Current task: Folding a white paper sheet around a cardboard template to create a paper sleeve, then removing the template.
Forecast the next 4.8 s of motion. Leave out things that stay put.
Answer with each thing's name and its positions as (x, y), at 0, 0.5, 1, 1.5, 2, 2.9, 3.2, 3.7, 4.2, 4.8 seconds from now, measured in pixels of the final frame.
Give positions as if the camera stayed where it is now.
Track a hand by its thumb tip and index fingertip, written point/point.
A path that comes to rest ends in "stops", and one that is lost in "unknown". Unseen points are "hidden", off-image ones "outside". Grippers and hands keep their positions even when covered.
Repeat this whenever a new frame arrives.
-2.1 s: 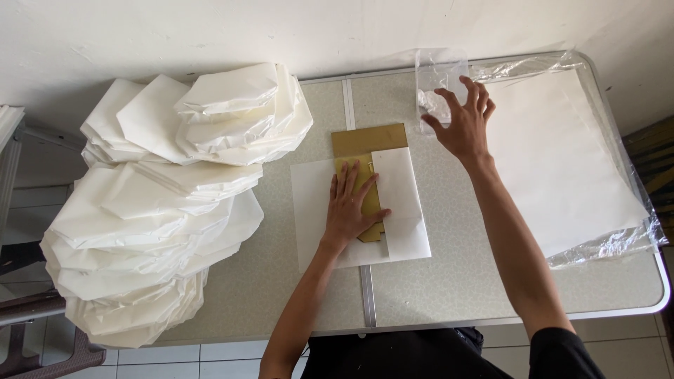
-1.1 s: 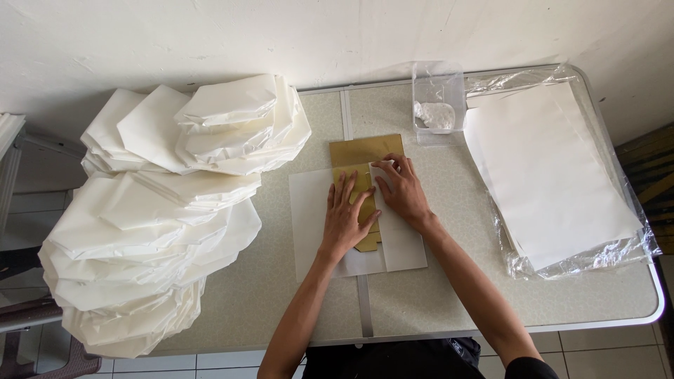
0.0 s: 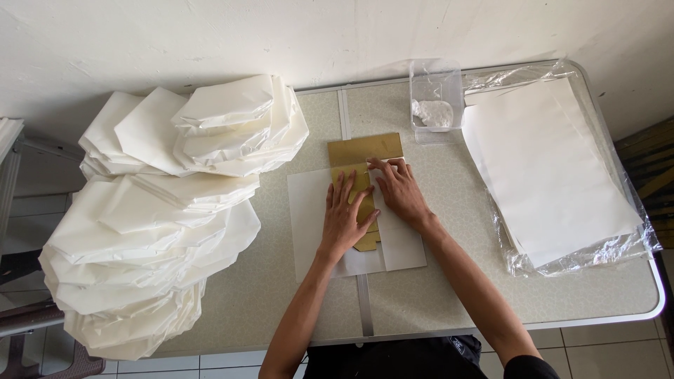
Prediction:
white paper sheet: (357, 220) (357, 219) (357, 219) (357, 219) (358, 219) (358, 219) (357, 219) (353, 212) (349, 189) (351, 183)
brown and yellow cardboard template: (365, 188) (365, 188) (365, 188) (365, 188) (365, 188) (365, 188) (365, 188) (362, 182) (358, 160) (359, 155)
left hand: (380, 211)/(375, 187) (381, 211)/(375, 188) (381, 211)/(375, 188) (380, 211)/(375, 188) (380, 211)/(375, 188) (380, 211)/(375, 188) (379, 210)/(374, 188) (382, 213)/(369, 182) (378, 187)/(365, 158) (378, 183)/(366, 154)
right hand: (379, 178)/(369, 160) (380, 179)/(369, 152) (381, 178)/(366, 155) (381, 177)/(366, 154) (381, 178)/(365, 156) (381, 178)/(365, 156) (380, 179)/(367, 153) (408, 166)/(406, 149) (394, 215)/(382, 216) (397, 219)/(382, 227)

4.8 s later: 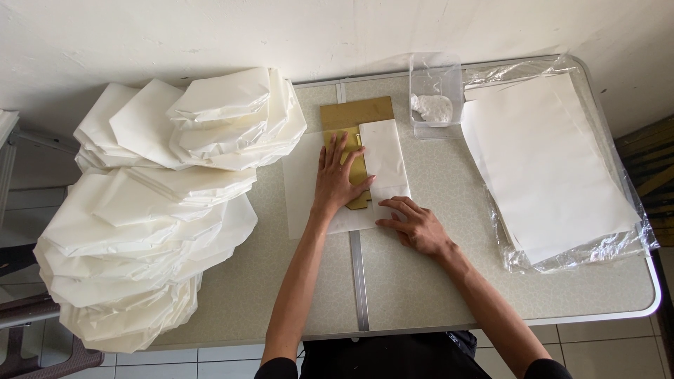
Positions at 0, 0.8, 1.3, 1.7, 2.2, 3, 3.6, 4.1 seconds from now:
white paper sheet: (349, 179) (348, 180) (349, 180) (349, 179) (349, 179) (348, 179) (348, 186) (352, 201)
brown and yellow cardboard template: (357, 151) (357, 151) (357, 151) (357, 151) (357, 151) (357, 151) (359, 158) (360, 171)
left hand: (376, 178)/(364, 150) (376, 178)/(365, 150) (376, 178)/(365, 149) (376, 178)/(365, 150) (377, 178)/(365, 150) (376, 178)/(364, 149) (377, 186)/(366, 157) (382, 207)/(368, 169)
right hand: (394, 215)/(379, 223) (402, 217)/(380, 223) (404, 221)/(379, 226) (406, 221)/(379, 221) (406, 221)/(378, 221) (405, 218)/(373, 217) (433, 192)/(418, 181) (394, 194)/(376, 189)

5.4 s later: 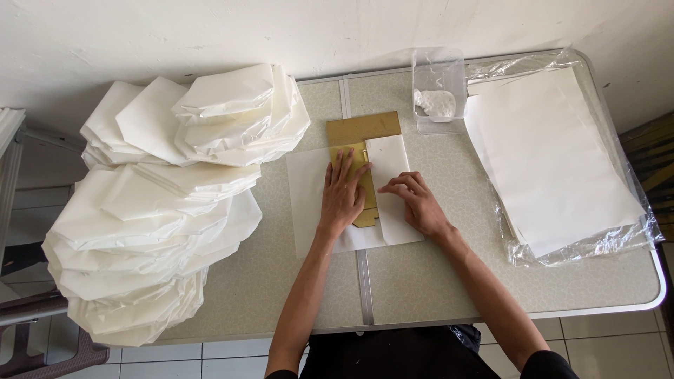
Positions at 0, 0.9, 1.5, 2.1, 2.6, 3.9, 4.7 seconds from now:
white paper sheet: (356, 196) (356, 196) (356, 196) (355, 195) (365, 195) (371, 193) (373, 192)
left hand: (360, 189)/(371, 164) (363, 187)/(372, 166) (362, 187)/(371, 165) (315, 175)/(289, 167) (325, 191)/(313, 169) (348, 156)/(344, 146) (358, 142)/(351, 143)
right hand: (409, 190)/(382, 192) (403, 197)/(383, 205) (412, 191)/(388, 195) (397, 188)/(394, 156) (397, 189)/(396, 157) (381, 199)/(383, 162) (382, 198)/(384, 162)

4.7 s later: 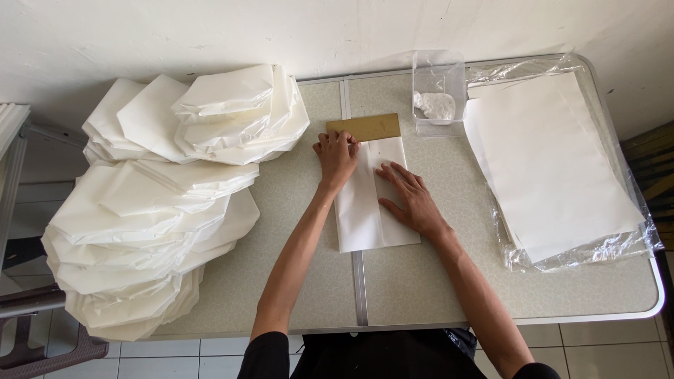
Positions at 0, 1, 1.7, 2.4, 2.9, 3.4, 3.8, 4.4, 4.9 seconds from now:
left hand: (358, 144)/(351, 145) (361, 153)/(356, 136) (379, 241)/(369, 181) (378, 243)/(369, 180) (378, 242)/(367, 179) (378, 208)/(360, 155) (377, 220)/(362, 158) (374, 192)/(360, 158) (369, 176)/(359, 144)
right hand: (380, 200)/(382, 164) (376, 210)/(381, 165) (384, 247)/(374, 176) (388, 248)/(376, 176) stops

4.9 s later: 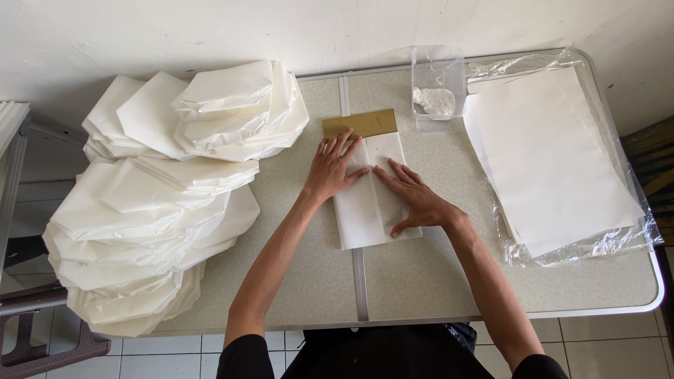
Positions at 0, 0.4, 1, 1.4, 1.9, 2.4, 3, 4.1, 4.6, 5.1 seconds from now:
left hand: (370, 171)/(360, 139) (369, 171)/(360, 141) (388, 213)/(369, 159) (389, 236)/(368, 171) (388, 193)/(366, 152) (366, 150)/(359, 135) (366, 141)/(352, 131) (360, 133)/(350, 129) (358, 133)/(349, 131) (358, 202)/(352, 178)
right hand: (391, 244)/(377, 170) (391, 244)/(377, 171) (389, 245)/(377, 172) (389, 244)/(376, 170) (388, 244)/(376, 171) (390, 243)/(377, 170) (367, 187)/(384, 133) (397, 128)/(400, 106) (382, 140)/(401, 103) (377, 153)/(368, 139)

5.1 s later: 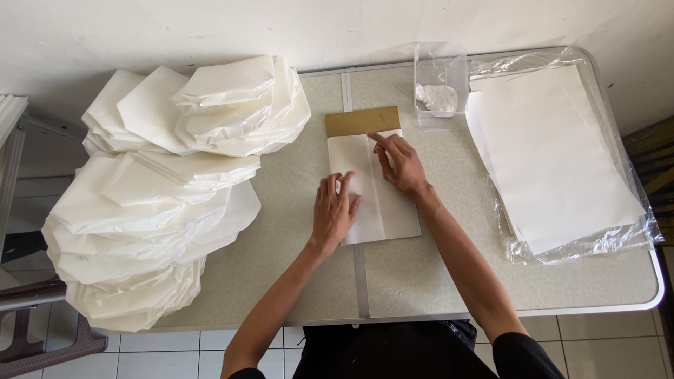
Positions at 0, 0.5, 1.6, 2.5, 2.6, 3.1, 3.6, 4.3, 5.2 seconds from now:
left hand: (358, 198)/(353, 175) (365, 200)/(361, 187) (374, 205)/(375, 176) (367, 210)/(366, 208) (369, 214)/(362, 210) (383, 244)/(361, 213) (390, 250)/(363, 213) (388, 194)/(367, 195) (384, 178)/(387, 178)
right hand: (378, 150)/(369, 135) (381, 189)/(374, 166) (393, 162)/(377, 150) (398, 206)/(383, 182) (387, 224)/(386, 185) (410, 240)/(389, 194) (407, 231)/(387, 189) (395, 204)/(394, 165) (404, 220)/(402, 165)

